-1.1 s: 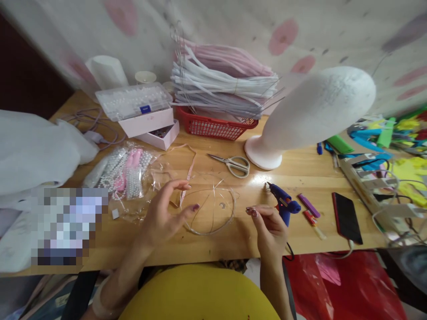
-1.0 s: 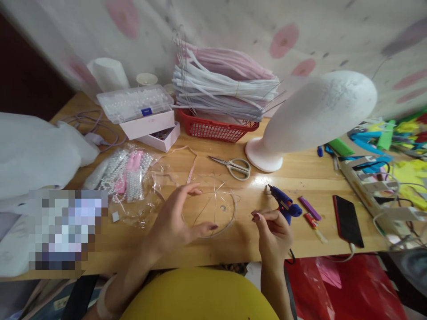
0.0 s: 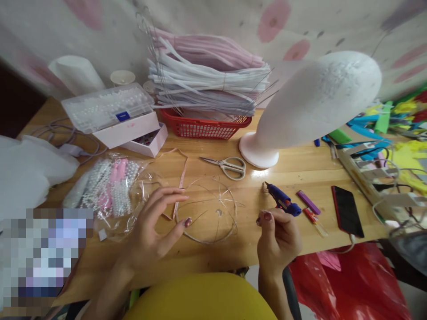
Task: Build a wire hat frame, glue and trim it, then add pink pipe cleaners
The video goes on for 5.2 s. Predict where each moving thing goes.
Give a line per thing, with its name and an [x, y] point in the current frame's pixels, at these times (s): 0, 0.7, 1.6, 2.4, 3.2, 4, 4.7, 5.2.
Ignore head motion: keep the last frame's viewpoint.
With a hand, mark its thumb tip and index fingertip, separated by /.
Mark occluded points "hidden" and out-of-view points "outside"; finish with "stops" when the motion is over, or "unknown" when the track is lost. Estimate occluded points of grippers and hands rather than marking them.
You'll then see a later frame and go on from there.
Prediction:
round wire hat frame: [210, 211] [209, 213] [208, 211] [205, 211] [207, 213] [204, 218] stops
left hand: [184, 216]/[188, 200] [197, 213]/[201, 206] [212, 219]/[211, 229] [192, 215]/[193, 212] [215, 225]/[223, 191] [201, 185]/[203, 181] [184, 215]/[189, 214] [185, 211]/[195, 199]
right hand: [265, 212]/[263, 218] [220, 232]/[216, 232] [229, 217]/[226, 208] [230, 218]/[227, 204] [265, 220]/[258, 230] [320, 236]/[310, 237] [214, 234]/[213, 236] [216, 230]/[216, 236]

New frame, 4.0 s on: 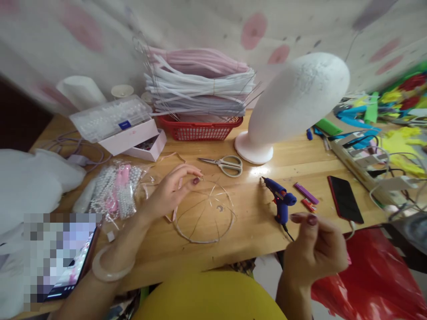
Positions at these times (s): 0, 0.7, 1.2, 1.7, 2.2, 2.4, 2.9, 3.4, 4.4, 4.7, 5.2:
left hand: [199, 180]/[201, 178] [186, 210]/[190, 209] [186, 206]/[195, 195] [175, 201]/[183, 197] [191, 188]/[203, 182] [190, 191]/[201, 186] [190, 190]/[201, 187] [190, 192]/[201, 188] [199, 209]/[209, 196] [200, 209]/[211, 195] [202, 209]/[211, 195]
right hand: [310, 217]/[302, 220] [215, 225]/[214, 228] [217, 222]/[217, 228] [250, 212]/[249, 209] [319, 209]/[306, 218] [310, 204]/[302, 213] [236, 203]/[229, 197] [241, 200]/[232, 197] [236, 202]/[230, 200] stops

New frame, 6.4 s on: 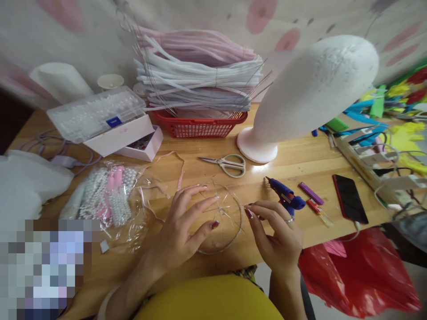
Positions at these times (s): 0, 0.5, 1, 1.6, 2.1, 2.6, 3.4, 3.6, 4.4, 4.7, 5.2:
blue hot glue gun: [286, 196] [286, 196] [286, 196] [286, 196] [307, 199] [302, 207] [288, 227] stops
round wire hat frame: [214, 219] [214, 219] [217, 229] [218, 232] [213, 218] stops
left hand: [211, 220]/[218, 200] [220, 230]/[218, 200] [209, 238]/[218, 200] [208, 230]/[217, 199] [212, 231]/[217, 202] stops
right hand: [250, 212]/[247, 211] [266, 213]/[264, 216] [304, 222]/[307, 225] [303, 216]/[301, 202] [289, 195]/[287, 200] unknown

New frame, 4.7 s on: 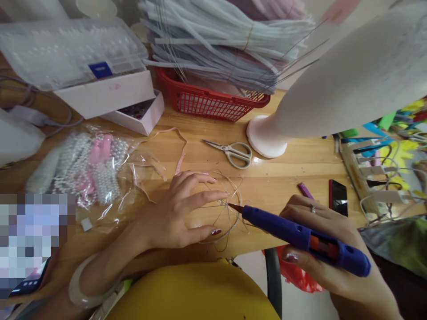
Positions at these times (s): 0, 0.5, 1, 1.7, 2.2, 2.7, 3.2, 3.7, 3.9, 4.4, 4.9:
blue hot glue gun: [300, 237] [298, 235] [300, 239] [299, 239] [296, 245] [296, 244] [297, 245] [297, 242] [295, 245] stops
right hand: [277, 251]/[285, 240] [269, 245]/[285, 240] [273, 250]/[287, 242] [275, 251]/[285, 242] [272, 259]/[284, 249] [270, 256]/[282, 246] [270, 256]/[283, 247] [271, 254]/[282, 245] [270, 256]/[282, 247] [269, 257]/[282, 248] [267, 257]/[286, 254]

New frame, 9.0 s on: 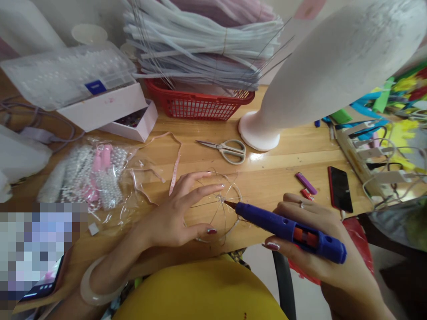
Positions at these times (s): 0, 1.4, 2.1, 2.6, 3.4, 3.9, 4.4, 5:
blue hot glue gun: [287, 229] [289, 228] [285, 227] [279, 225] [282, 232] [280, 230] [296, 232] [288, 234]
right hand: [260, 239]/[279, 238] [263, 236]/[281, 236] [261, 235]/[277, 234] [256, 237]/[275, 235] [258, 243]/[273, 237] [257, 240]/[272, 236] [270, 238]/[287, 238] [263, 239]/[272, 231]

